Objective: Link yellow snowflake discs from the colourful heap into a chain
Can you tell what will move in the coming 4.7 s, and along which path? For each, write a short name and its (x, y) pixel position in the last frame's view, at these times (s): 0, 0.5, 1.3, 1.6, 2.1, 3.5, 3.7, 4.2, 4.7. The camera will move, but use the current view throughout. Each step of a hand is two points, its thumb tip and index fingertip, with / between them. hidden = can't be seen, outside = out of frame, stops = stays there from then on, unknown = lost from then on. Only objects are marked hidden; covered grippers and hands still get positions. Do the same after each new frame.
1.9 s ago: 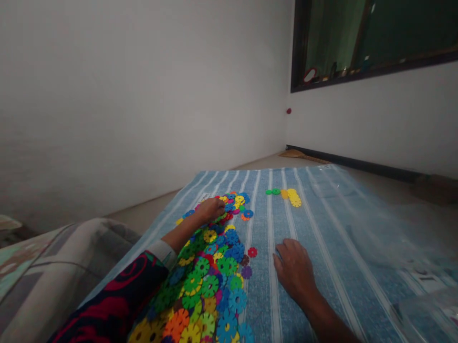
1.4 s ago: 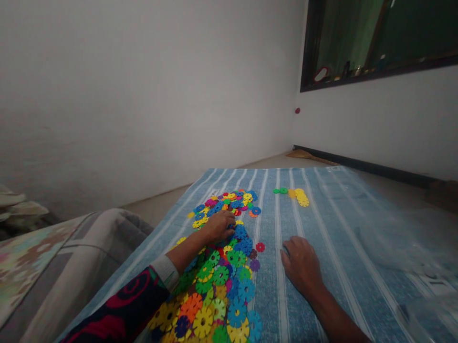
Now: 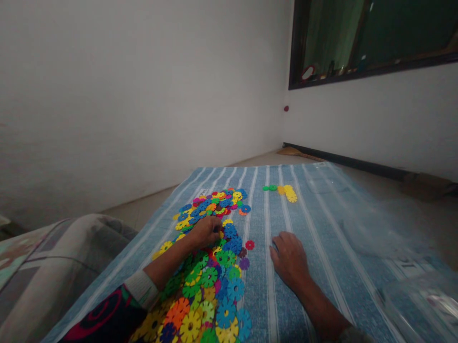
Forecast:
small amber-yellow snowflake disc: (222, 234) (256, 205) (282, 187) (283, 188) (282, 192) stops
left hand: (217, 236)/(217, 236) (249, 207)/(250, 208) (276, 188)/(277, 189) (277, 188)/(276, 188) (281, 194)/(279, 191) (226, 210)/(227, 214) (218, 210)/(221, 214) (215, 212)/(218, 215) (223, 217)/(226, 212)

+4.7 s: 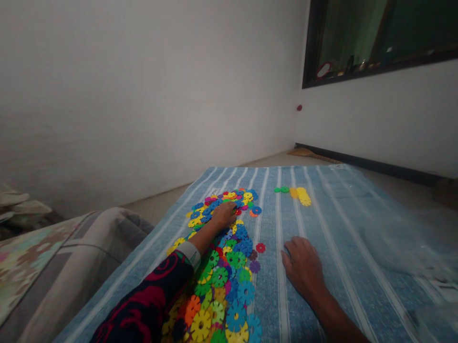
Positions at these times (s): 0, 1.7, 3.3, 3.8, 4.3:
yellow snowflake disc: hidden (233, 229) (306, 199) stops
left hand: (234, 216)/(237, 211) (229, 234)/(232, 230) (298, 198)/(301, 197) (283, 207)/(287, 208) (233, 202)/(236, 202)

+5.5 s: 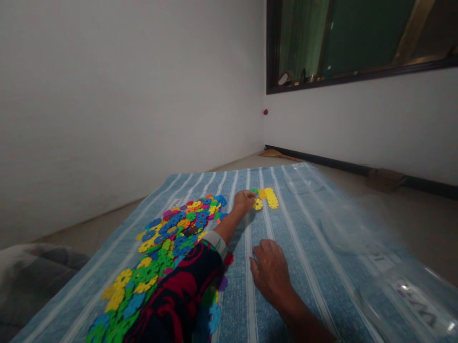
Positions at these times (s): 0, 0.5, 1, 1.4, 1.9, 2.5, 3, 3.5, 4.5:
yellow snowflake disc: (258, 204) (273, 203) stops
yellow snowflake disc: hidden hidden hidden hidden hidden hidden (197, 214) (198, 215) (236, 223)
yellow snowflake disc: hidden hidden hidden hidden hidden hidden hidden (197, 219) (233, 230)
left hand: (252, 200)/(255, 197) (268, 201)/(273, 197) (265, 202)/(267, 200) (229, 208)/(232, 207) (212, 212)/(208, 216) (212, 212)/(209, 217) (197, 210)/(198, 217) (194, 212)/(195, 213) (232, 225)/(233, 221)

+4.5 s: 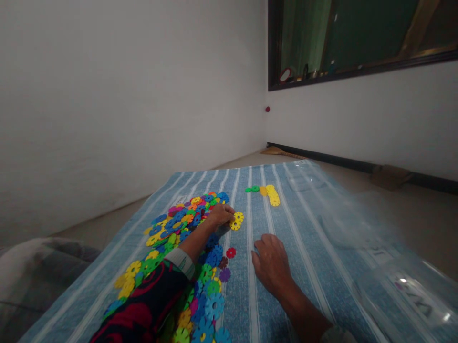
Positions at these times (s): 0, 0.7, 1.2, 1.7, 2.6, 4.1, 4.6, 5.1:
yellow snowflake disc: (238, 218) (256, 208) (267, 205) (276, 203) stops
yellow snowflake disc: (235, 225) (236, 222) (236, 222) (236, 222) (236, 222) (273, 207) (275, 204) (277, 205)
left hand: (234, 220)/(235, 216) (250, 207)/(251, 207) unknown

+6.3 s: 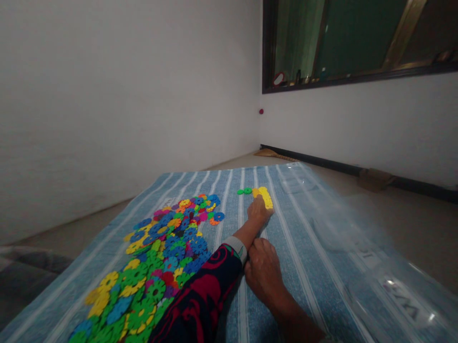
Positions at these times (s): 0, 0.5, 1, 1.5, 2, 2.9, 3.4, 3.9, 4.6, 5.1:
yellow snowflake disc: hidden hidden hidden hidden hidden hidden hidden (149, 250) (157, 263) (154, 260)
left hand: (272, 210)/(263, 201) (271, 209)/(263, 201) (268, 205)/(263, 200) (271, 208)/(264, 201) (261, 214)/(259, 210) (174, 261)/(178, 252) (168, 261)/(173, 250) (161, 256)/(158, 252) (163, 268)/(170, 265) (155, 263)/(162, 265)

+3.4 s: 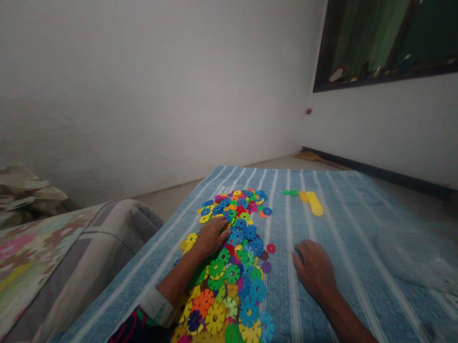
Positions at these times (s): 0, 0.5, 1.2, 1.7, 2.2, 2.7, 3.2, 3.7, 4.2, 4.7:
yellow snowflake disc: hidden (219, 219) (230, 229) (229, 226) (218, 227) (237, 234) (261, 257) (324, 210) (320, 207) (320, 211)
left hand: (230, 231)/(231, 224) (223, 226)/(219, 222) (228, 234)/(231, 234) (225, 229)/(227, 232) (218, 228)/(217, 234) (233, 236)/(237, 238) (257, 258)/(264, 258) (224, 230)/(225, 228) unknown
right hand: (297, 253)/(296, 253) (298, 255)/(296, 253) (297, 254)/(296, 252) (297, 251)/(295, 251) (297, 253)/(296, 251) (297, 250)/(294, 248) (268, 258)/(263, 265) (329, 208)/(325, 214) (326, 206)/(322, 210) (327, 209)/(322, 208)

